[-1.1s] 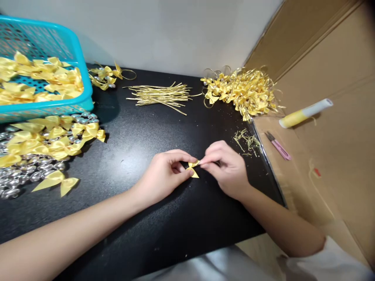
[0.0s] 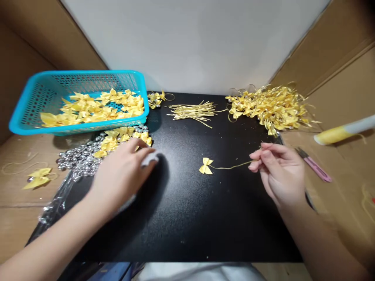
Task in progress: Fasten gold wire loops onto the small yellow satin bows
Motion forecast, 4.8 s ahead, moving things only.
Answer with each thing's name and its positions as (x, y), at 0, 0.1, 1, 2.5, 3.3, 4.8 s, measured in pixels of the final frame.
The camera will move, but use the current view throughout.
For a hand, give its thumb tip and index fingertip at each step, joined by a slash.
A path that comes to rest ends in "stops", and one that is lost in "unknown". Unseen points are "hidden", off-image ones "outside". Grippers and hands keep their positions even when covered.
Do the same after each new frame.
small yellow satin bow: (206, 165) (206, 165) (206, 165) hidden (211, 172) (214, 167)
gold thread with needle: (231, 167) (230, 167) (228, 168) (218, 168) (218, 146) (223, 185)
left hand: (158, 161)/(155, 154) (131, 157)/(123, 155) unknown
right hand: (261, 152)/(261, 147) (258, 150)/(259, 147) (247, 153)/(245, 153) (217, 171)/(217, 171) (212, 173)/(209, 166) (241, 216)/(242, 213)

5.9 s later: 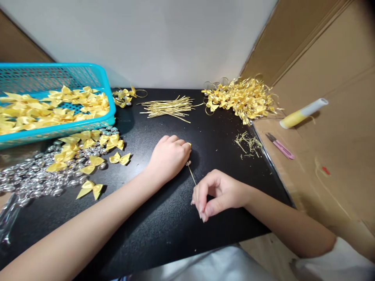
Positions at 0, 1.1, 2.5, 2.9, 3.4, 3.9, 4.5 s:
small yellow satin bow: (190, 146) (181, 127) (198, 148) (200, 152) stops
gold thread with needle: (193, 176) (185, 157) (213, 154) (206, 162) hidden hidden hidden
small silver bell: (188, 163) (183, 141) hidden hidden (196, 149) stops
left hand: (189, 150)/(185, 155) (176, 128)/(179, 127) (198, 150)/(197, 146) (201, 154)/(195, 154) (200, 156)/(193, 157) stops
right hand: (204, 220)/(201, 214) (189, 184)/(192, 179) (231, 136)/(229, 134) (206, 157)/(213, 155) (206, 158)/(213, 159) stops

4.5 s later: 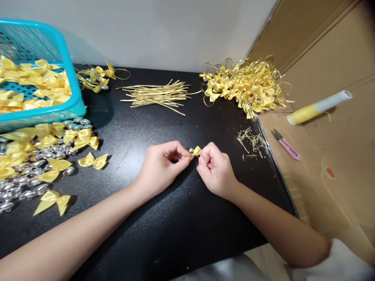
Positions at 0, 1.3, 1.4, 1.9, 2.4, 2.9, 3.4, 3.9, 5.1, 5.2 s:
small yellow satin bow: (196, 151) (197, 155) (198, 156) (196, 161) (197, 151) (197, 149) (198, 161) (188, 158) (199, 169) (199, 169)
gold thread with needle: hidden (197, 162) (196, 154) (203, 164) (211, 144) (230, 134) (228, 139) (216, 137) (221, 143) (221, 142)
small silver bell: (191, 151) hidden hidden hidden (193, 156) (192, 153) (194, 159) (184, 154) (201, 177) (201, 177)
left hand: (192, 159)/(188, 162) (188, 160)/(192, 166) (189, 162)/(193, 167) (192, 165)/(197, 171) (189, 153)/(190, 158) (188, 150)/(186, 154) (196, 160)/(197, 157) (189, 152)/(192, 149) (201, 169)/(203, 162) (202, 169)/(202, 161)
right hand: (202, 160)/(209, 167) (195, 164)/(199, 155) (196, 163)/(199, 158) (200, 156)/(200, 158) (236, 127)/(235, 130) (277, 118)/(281, 112) (275, 111)/(279, 111) (245, 119)/(250, 118) stops

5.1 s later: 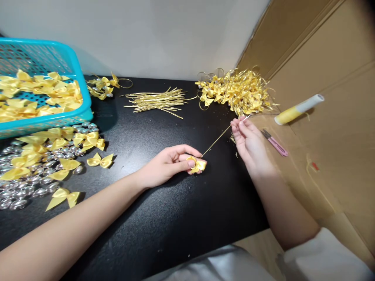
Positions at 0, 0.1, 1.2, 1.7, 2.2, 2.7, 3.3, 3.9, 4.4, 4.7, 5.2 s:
small yellow satin bow: (197, 165) (197, 165) (191, 164) (195, 173) (200, 181) (194, 186) stops
gold thread with needle: (216, 141) (216, 141) (197, 135) (186, 139) (190, 150) stops
short gold wire piece: (171, 113) (171, 113) (171, 113) (171, 113) (170, 113) (179, 127) (194, 153) (191, 162) (190, 153) (187, 153) (185, 152)
left hand: (199, 164)/(200, 158) (199, 164)/(199, 158) (193, 171)/(189, 170) (196, 182)/(193, 182) (204, 189)/(195, 182) (174, 144)/(173, 136) (177, 149)/(174, 152) (183, 160)/(182, 163) (188, 157)/(182, 158) (187, 155)/(178, 154) (184, 153)/(174, 153)
right hand: (237, 120)/(241, 119) (237, 120)/(241, 119) (204, 103)/(207, 100) (186, 114)/(186, 114) (182, 115)/(183, 117) (180, 111)/(180, 112) (208, 152)/(213, 156) (199, 166)/(208, 173) (193, 159)/(197, 170) (189, 161)/(195, 159) (189, 163)/(198, 163)

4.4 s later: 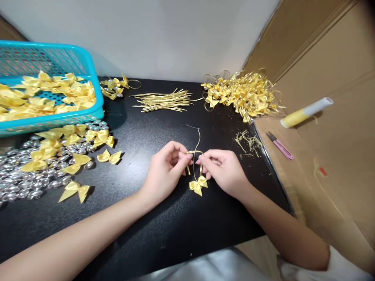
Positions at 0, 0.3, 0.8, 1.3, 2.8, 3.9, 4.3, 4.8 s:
short gold wire piece: (195, 151) (193, 152) (191, 151) (192, 155) (195, 164) (195, 168) (195, 167) (196, 165)
left hand: (193, 156)/(186, 157) (192, 154)/(183, 153) (190, 152)/(179, 152) (190, 157)/(179, 153) (193, 162)/(187, 160) (190, 163)/(191, 167) (191, 163)/(192, 167) (192, 163)/(194, 165)
right hand: (198, 158)/(201, 169) (194, 160)/(200, 158) (194, 161)/(202, 162) (195, 163)/(207, 165) (195, 165)/(197, 169) (199, 163)/(195, 163) stops

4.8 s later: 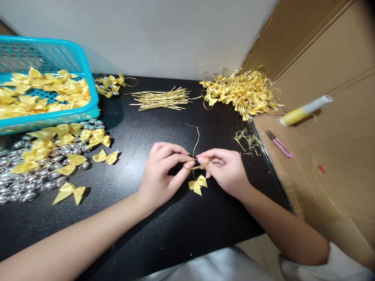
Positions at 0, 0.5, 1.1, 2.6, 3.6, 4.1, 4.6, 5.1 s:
small yellow satin bow: (197, 184) (197, 184) (197, 184) (192, 162) stops
left hand: (192, 162)/(194, 164) (191, 160)/(190, 163) (192, 161)/(190, 163) (193, 162)/(189, 161) (193, 170)/(188, 168) (193, 168)/(187, 166) (191, 168)/(185, 164) (194, 168)/(189, 166)
right hand: (195, 161)/(196, 161) (194, 162)/(196, 164) (194, 162)/(199, 164) (195, 160)/(196, 164) (195, 164)/(195, 169) stops

